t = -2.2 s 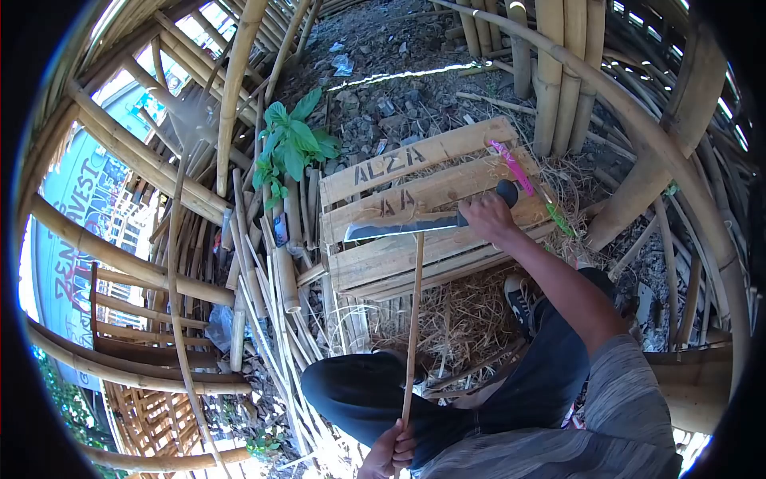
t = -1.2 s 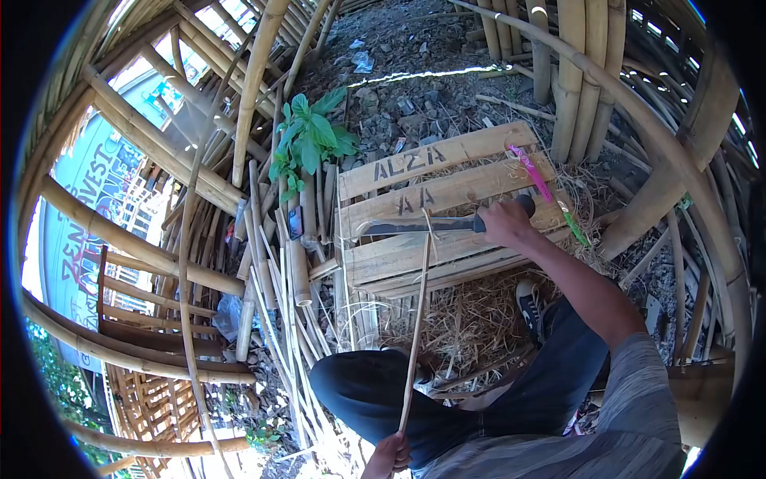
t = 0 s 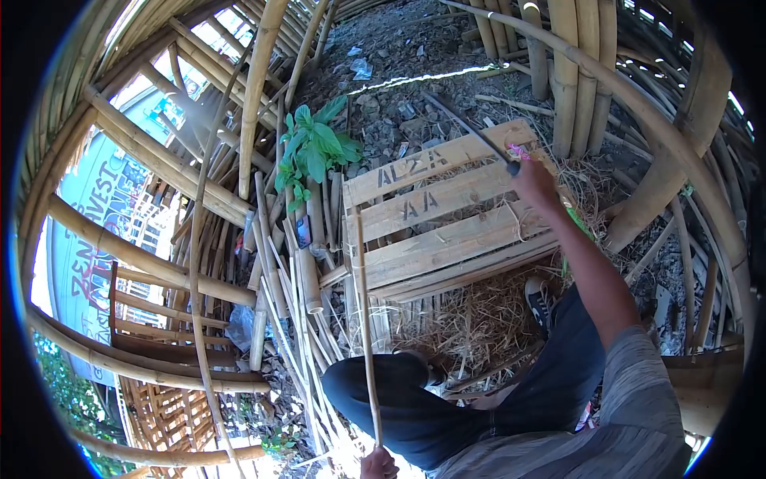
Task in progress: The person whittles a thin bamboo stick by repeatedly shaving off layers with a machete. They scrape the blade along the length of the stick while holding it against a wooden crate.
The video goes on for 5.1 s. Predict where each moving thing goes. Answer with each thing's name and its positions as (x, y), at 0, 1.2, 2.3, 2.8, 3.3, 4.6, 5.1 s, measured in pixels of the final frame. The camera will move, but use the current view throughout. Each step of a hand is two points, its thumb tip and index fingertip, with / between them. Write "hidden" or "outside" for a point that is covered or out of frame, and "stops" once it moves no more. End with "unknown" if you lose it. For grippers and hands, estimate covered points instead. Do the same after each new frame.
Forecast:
black-handled machete: (485, 140) (451, 256) (436, 286) (434, 273) (441, 262) (438, 301) (440, 219)
thin bamboo stick: (366, 338) (420, 326) (422, 335) (417, 337) (427, 339) (419, 343) (398, 343)
left hand: (379, 450)/(385, 454) (418, 411)/(420, 422) (422, 411)/(429, 427) (416, 414)/(419, 425) (422, 432)/(422, 431) (412, 438)/(420, 448) (407, 424)/(416, 439)
right hand: (513, 177)/(520, 177) (495, 268)/(497, 261) (483, 294)/(479, 284) (479, 282)/(477, 274) (485, 272)/(484, 264) (487, 279)/(486, 270) (492, 236)/(492, 226)

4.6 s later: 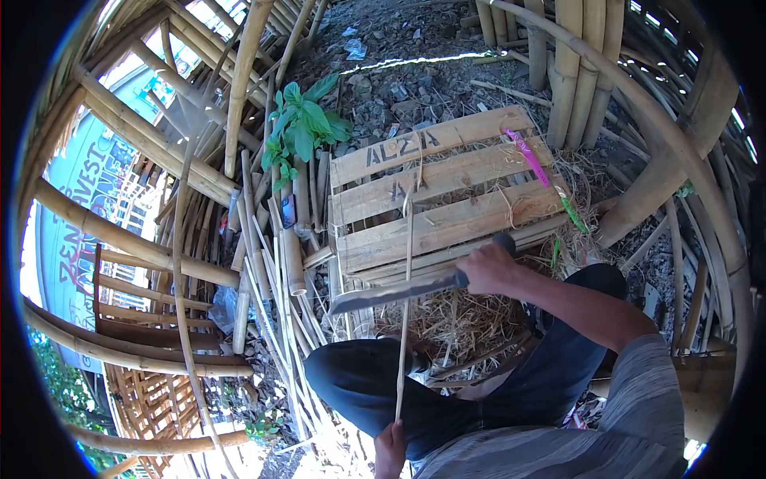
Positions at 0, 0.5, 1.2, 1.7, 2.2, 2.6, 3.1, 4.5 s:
black-handled machete: (425, 286) (430, 201) (421, 294) (420, 297) (419, 293) (474, 120) (441, 221) (454, 225)
thin bamboo stick: (405, 329) (383, 328) (418, 324) (416, 327) (409, 328) (348, 339) (418, 293) (431, 323)
left hand: (396, 428)/(404, 438) (391, 413)/(400, 429) (423, 399)/(424, 414) (416, 401)/(417, 418) (403, 418)/(406, 434) (377, 435)/(386, 446) (417, 379)/(419, 396) (426, 343)/(431, 362)
right hand: (477, 266)/(475, 256) (484, 222)/(484, 211) (472, 294)/(469, 284) (471, 294)/(467, 283) (473, 277)/(471, 269) (507, 173)/(514, 175) (504, 235)/(502, 227) (497, 238)/(497, 233)

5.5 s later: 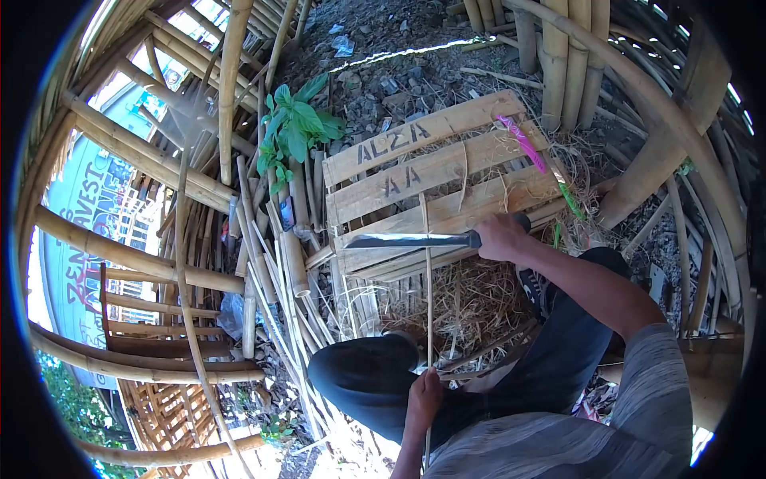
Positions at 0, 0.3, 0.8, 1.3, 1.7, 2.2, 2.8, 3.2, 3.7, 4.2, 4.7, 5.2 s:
black-handled machete: (437, 239) (429, 296) (437, 250) (422, 234) (445, 181) (430, 262) (430, 290) (435, 242) (426, 274) (414, 219) (433, 194) (433, 196)
thin bamboo stick: (430, 332) (428, 333) (429, 355) (418, 354) (407, 321) (422, 332) (419, 329) (425, 341) (426, 342) (419, 366) (415, 362) (399, 335)
left hand: (434, 371)/(435, 385) (429, 369)/(432, 385) (428, 407)/(432, 423) (406, 429)/(409, 444) (407, 387)/(412, 404) (419, 364)/(424, 382) (421, 368)/(427, 382) (429, 385)/(433, 397) (426, 386)/(431, 401) (417, 424)/(419, 440) (413, 422)/(427, 424) (398, 401)/(414, 405)
right hand: (485, 249)/(483, 240) (480, 283)/(477, 276) (486, 253)/(483, 246) (479, 241)/(477, 233) (495, 209)/(498, 203) (483, 267)/(484, 260) (481, 292)/(479, 283) (481, 255)/(480, 248) (479, 269)/(476, 262) (472, 235)/(473, 230) (485, 224)/(488, 221) (485, 226)/(487, 221)

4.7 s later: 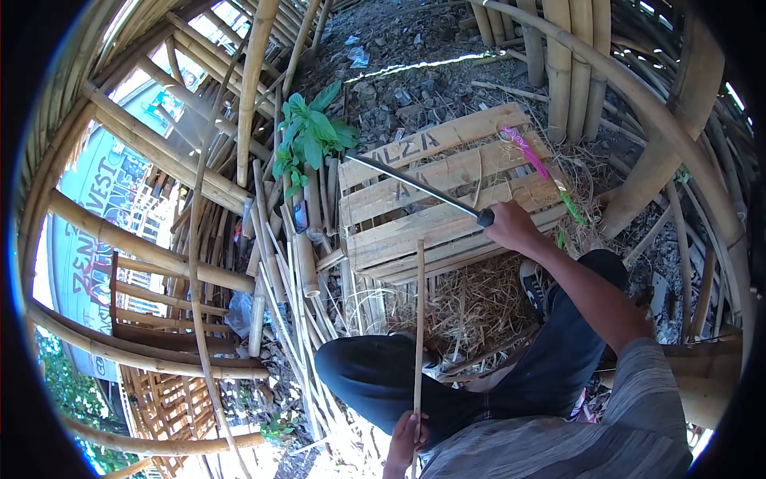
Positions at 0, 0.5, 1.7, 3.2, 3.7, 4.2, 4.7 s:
black-handled machete: (440, 196) (441, 199) (436, 179) (443, 174) (406, 298) (414, 258) (427, 254)
thin bamboo stick: (419, 357) (404, 329) (419, 324) (414, 318) (396, 306) (405, 301) (413, 307)
left hand: (414, 416)/(427, 419) (400, 394)/(415, 398) (409, 372)/(426, 377) (408, 366)/(424, 379) (393, 330)/(404, 350) (403, 328)/(409, 349) (408, 343)/(411, 363)
right hand: (488, 225)/(491, 223) (488, 227)/(490, 223) (474, 225)/(486, 219) (456, 236)/(470, 237) (453, 310)/(464, 288) (461, 271)/(469, 259) (469, 267)/(477, 259)

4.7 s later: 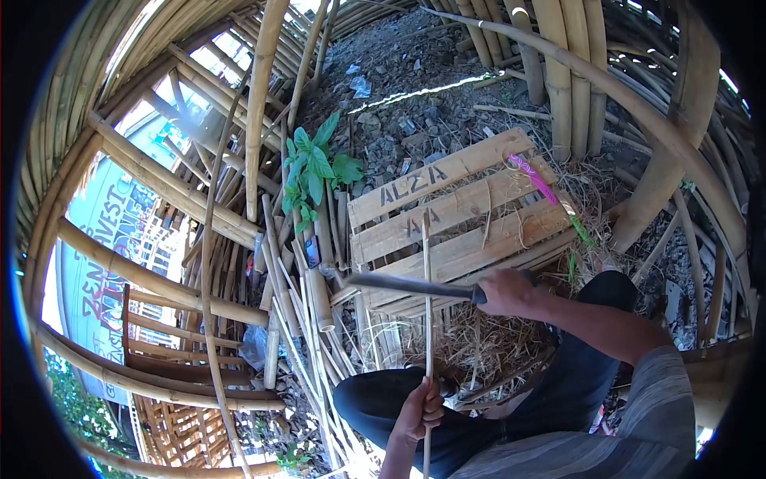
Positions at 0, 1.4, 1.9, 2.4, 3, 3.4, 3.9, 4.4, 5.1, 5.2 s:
black-handled machete: (440, 290) (419, 312) (425, 317) (439, 255) (434, 258) (463, 227) (457, 190) (424, 289) (431, 254) (429, 290)
thin bamboo stick: (429, 344) (419, 335) (408, 343) (419, 357) (430, 363) (428, 370) (396, 339) (433, 333) (439, 343) (431, 340)
left hand: (425, 379)/(428, 398) (415, 380)/(416, 398) (406, 382)/(410, 401) (416, 412)/(421, 430) (423, 423)/(429, 441) (422, 428)/(429, 448) (400, 399)/(412, 421) (421, 371)/(423, 393) (437, 384)/(441, 402) (431, 377)/(437, 394)
right hand: (483, 301)/(490, 292) (473, 310)/(478, 300) (473, 312)/(481, 303) (483, 267)/(488, 257) (484, 268)/(486, 258) (496, 249)/(502, 244) (502, 234)/(508, 231) (477, 288)/(477, 276) (478, 271)/(481, 260) (477, 296)/(479, 285)

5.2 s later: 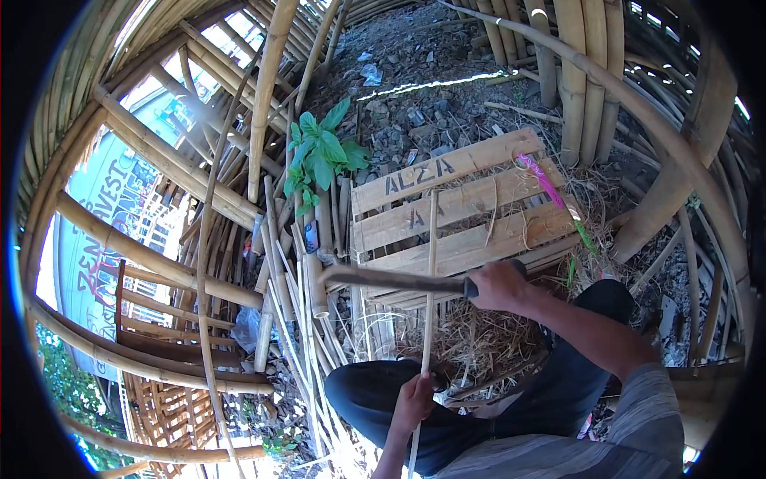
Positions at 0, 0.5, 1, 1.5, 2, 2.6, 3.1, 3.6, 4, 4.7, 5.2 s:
black-handled machete: (429, 284) (453, 188) (479, 165) (494, 166) (491, 172) (494, 186) (486, 170) (485, 167) (477, 178) (486, 171) (456, 219)
thin bamboo stick: (427, 335) (407, 327) (421, 311) (424, 326) (417, 318) (412, 296) (395, 241) (429, 250) (425, 262) (358, 257) (356, 259)
left hand: (425, 372)/(430, 390) (407, 390)/(411, 407) (419, 334)/(431, 349) (418, 339)/(426, 348) (413, 340)/(423, 345) (412, 320)/(419, 318) (401, 258)/(403, 260) (423, 303)/(439, 310) (419, 307)/(436, 316) (344, 210)/(356, 215) (320, 138)/(327, 142)
right hand: (477, 294)/(480, 283) (492, 232)/(501, 228) (517, 220)/(527, 222) (516, 227)/(524, 227) (515, 229)/(524, 233) (511, 231)/(520, 236) (500, 228)/(509, 231) (483, 221)/(494, 222) (482, 237)/(493, 235) (489, 226)/(501, 228) (455, 275)/(461, 277)

